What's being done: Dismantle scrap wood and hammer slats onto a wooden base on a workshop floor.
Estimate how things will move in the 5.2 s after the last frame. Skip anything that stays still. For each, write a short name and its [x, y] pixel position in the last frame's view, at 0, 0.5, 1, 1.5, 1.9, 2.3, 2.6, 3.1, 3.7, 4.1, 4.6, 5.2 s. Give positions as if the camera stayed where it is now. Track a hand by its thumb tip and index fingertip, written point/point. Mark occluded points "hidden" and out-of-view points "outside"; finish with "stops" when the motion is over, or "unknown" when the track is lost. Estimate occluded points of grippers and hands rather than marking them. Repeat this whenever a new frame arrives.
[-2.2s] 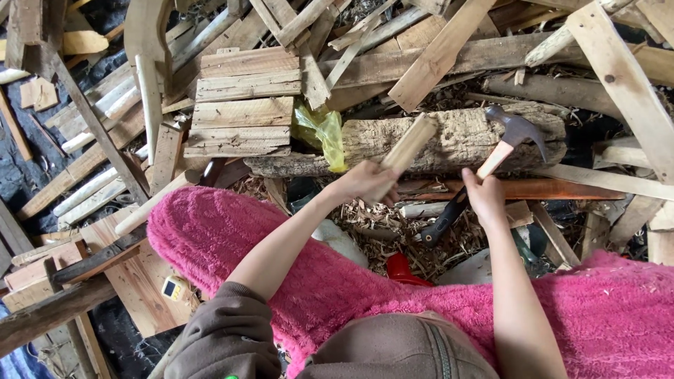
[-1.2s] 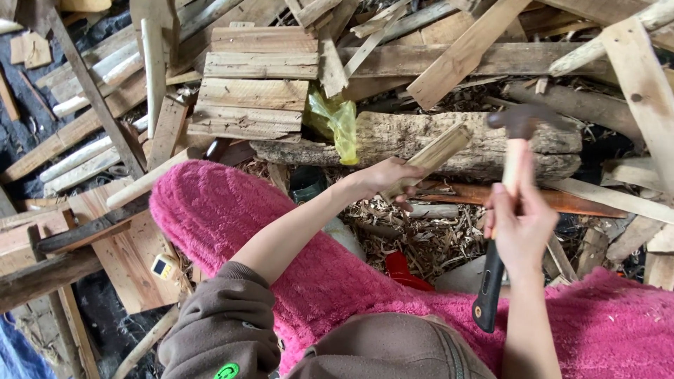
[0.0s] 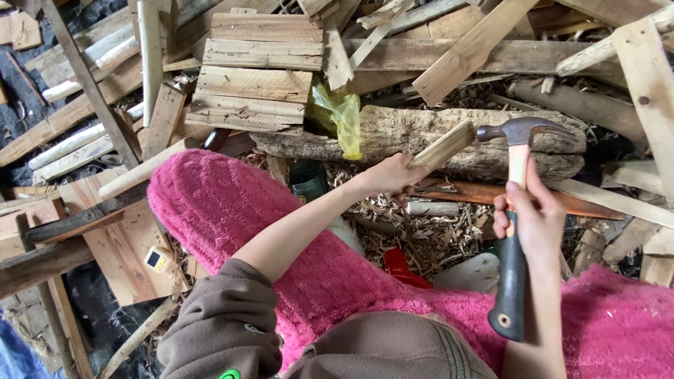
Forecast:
claw hammer with black grip: [515, 211] [512, 211] [496, 200] [499, 198] [506, 197] [488, 202] [503, 195] [552, 217] [489, 203] [512, 190] [512, 190] [470, 194]
short wooden slat: [434, 156] [438, 152] [434, 155] [439, 153] [435, 152] [436, 151] [439, 150] [475, 151] [447, 188] [473, 224] [479, 198] [472, 176]
left hand: [427, 171]/[420, 182] [430, 171]/[421, 180] [435, 166]/[429, 180] [441, 162]/[436, 176] [440, 154]/[431, 170] [444, 154]/[433, 166] [443, 155]/[432, 167] [445, 184]/[448, 179] [415, 206]/[397, 234] [429, 233]/[430, 254] [459, 221]/[450, 225] [451, 203]/[441, 215]
right hand: [510, 185]/[526, 149] [516, 188]/[534, 152] [506, 181]/[530, 147] [509, 185]/[540, 148] [517, 175]/[538, 144] [488, 179]/[498, 161] [501, 176]/[513, 166] [524, 187]/[545, 175] [467, 189]/[479, 185] [496, 178]/[502, 167] [515, 181]/[518, 181] [463, 179]/[466, 178]

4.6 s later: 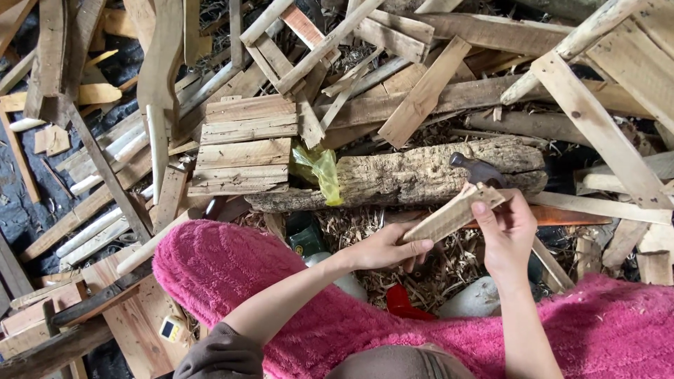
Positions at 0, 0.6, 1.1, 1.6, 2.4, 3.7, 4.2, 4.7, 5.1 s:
claw hammer with black grip: [461, 198] [450, 217] [531, 234] [506, 251] [481, 253] [476, 255] [510, 258] [506, 268] [500, 262]
short wooden slat: [448, 219] [438, 200] [421, 187] [424, 193] [406, 185] [406, 198] [413, 175] [407, 196] [397, 161]
left hand: [432, 243]/[428, 248] [424, 227]/[419, 240] [409, 208]/[403, 199] [412, 213]/[403, 208] [391, 197]/[383, 192] [408, 218]/[399, 239] [404, 214]/[396, 218] [378, 189]/[391, 170] [377, 189]/[367, 167]
right hand: [477, 199]/[481, 198] [446, 204]/[450, 202] [536, 191]/[534, 224] [505, 202]/[501, 233] [471, 207]/[470, 237] [452, 217]/[463, 248] [500, 221]/[508, 250] [491, 248]/[503, 268] [503, 216]/[493, 240]

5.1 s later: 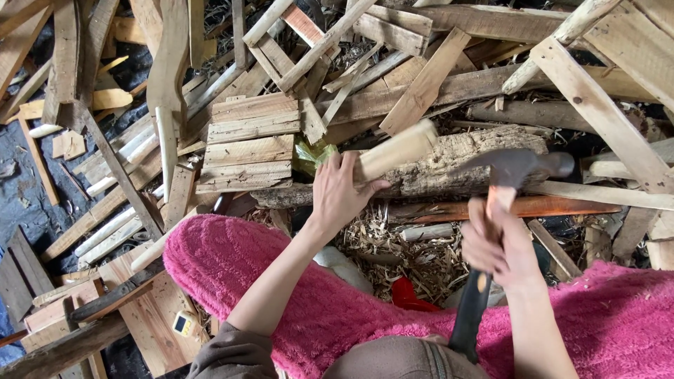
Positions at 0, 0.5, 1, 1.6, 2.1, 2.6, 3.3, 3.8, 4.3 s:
claw hammer with black grip: [489, 248] [484, 222] [479, 217] [472, 206] [478, 203] [485, 200] [484, 200] [504, 179] [484, 162]
short wooden slat: [390, 154] [405, 176] [404, 170] [400, 171] [401, 170] [400, 168] stops
left hand: [371, 182]/[360, 161] [401, 188]/[398, 157] [395, 183]/[396, 153] [394, 182]/[396, 149] [394, 179]/[397, 147] [393, 178]/[397, 146] [394, 175]/[395, 144] [385, 164]/[392, 146] [389, 163]/[393, 149]
right hand: [495, 204]/[486, 229] [474, 190]/[487, 174] [465, 181]/[476, 154] [462, 180]/[472, 141] [467, 174]/[477, 139] [473, 177]/[479, 150] [458, 170]/[455, 141] [469, 150]/[466, 115] [450, 131]/[444, 97]

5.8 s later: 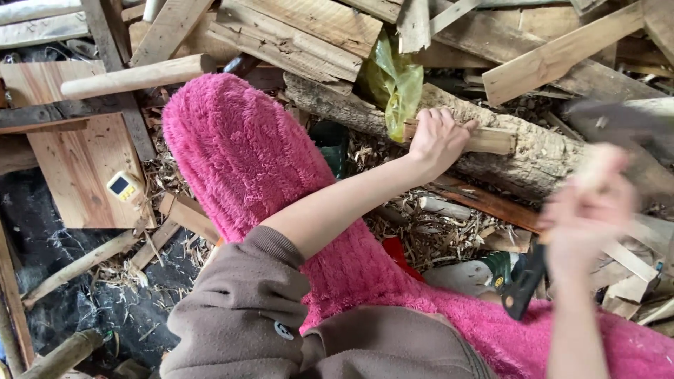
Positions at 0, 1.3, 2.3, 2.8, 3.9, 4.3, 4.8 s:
claw hammer with black grip: [574, 205] [489, 208] [522, 213] stops
short wooden slat: [465, 138] [515, 213] [501, 212] [503, 214] [540, 202] [543, 197] [560, 197]
left hand: [457, 128]/[454, 118] [475, 203]/[529, 181] [489, 173]/[506, 157] [491, 159]/[512, 156] [479, 208]/[484, 171] [329, 61]/[293, 60] [294, 38]/[300, 44]
right hand: [565, 181]/[603, 155] [516, 198]/[526, 185] [554, 292]/[576, 262] [565, 284]/[589, 227] [596, 221]/[594, 229] [618, 216]/[613, 208] [621, 209]/[620, 204]

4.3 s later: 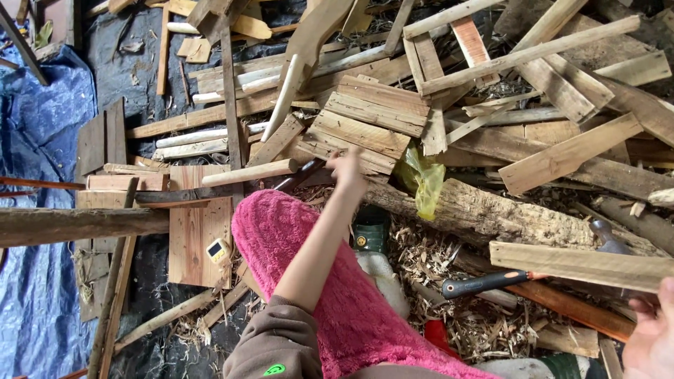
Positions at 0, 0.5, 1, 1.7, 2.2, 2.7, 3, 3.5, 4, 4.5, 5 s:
short wooden slat: [584, 266] [596, 263] [595, 268] [618, 315] [638, 340] [623, 328] [612, 321] [620, 323] outside outside outside
slatted wooden panel: [364, 126] [362, 121] [359, 122] [381, 101] [498, 243] [497, 248] [499, 256] [512, 258] [553, 250] [549, 246] [469, 158]
left hand: [366, 151]/[343, 152] [347, 139]/[352, 142] [352, 138]/[352, 139] [344, 134]/[341, 128] [427, 215]/[435, 195] [429, 221]/[435, 203] [430, 226]/[437, 212] [443, 239]/[454, 207] [456, 249]/[465, 229] [452, 239]/[462, 219] [432, 184]/[442, 171]
right hand: [673, 288]/[673, 281] [667, 277]/[667, 272] [665, 282]/[670, 281] outside outside outside [670, 291]/[666, 279] [654, 287]/[658, 274] outside outside outside

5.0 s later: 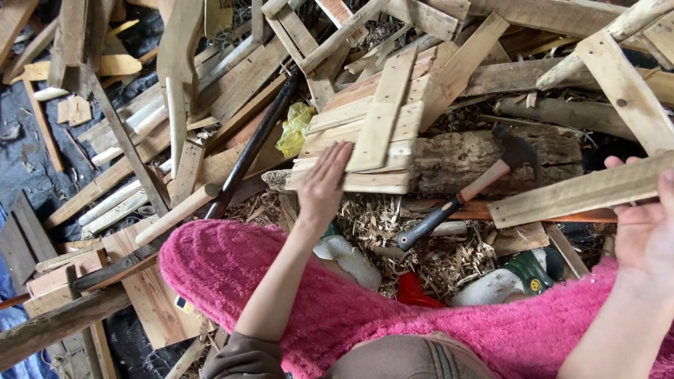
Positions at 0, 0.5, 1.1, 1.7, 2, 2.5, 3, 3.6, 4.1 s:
short wooden slat: [584, 192] [580, 197] [486, 202] [401, 146] [410, 150] [402, 146] [402, 143] [404, 137] [403, 133]
slatted wooden panel: [363, 124] [404, 136] [397, 139] [425, 144] [432, 149] [434, 146] [426, 140] [437, 142] [438, 139]
left hand: [347, 159]/[349, 144] [407, 161]/[415, 145] [341, 148]/[337, 124] [362, 152]/[360, 151] [371, 164]/[369, 156] [372, 158]/[373, 155] [380, 184]/[370, 184] [400, 197]/[399, 190] [402, 197]/[401, 189]
right hand: [666, 171]/[659, 153] [654, 178]/[640, 162] [506, 160]/[507, 150] [403, 109]/[410, 103] [403, 117]/[406, 110] [396, 121]/[386, 109] [397, 122]/[388, 107] [401, 113]/[392, 98] [398, 114]/[387, 101]

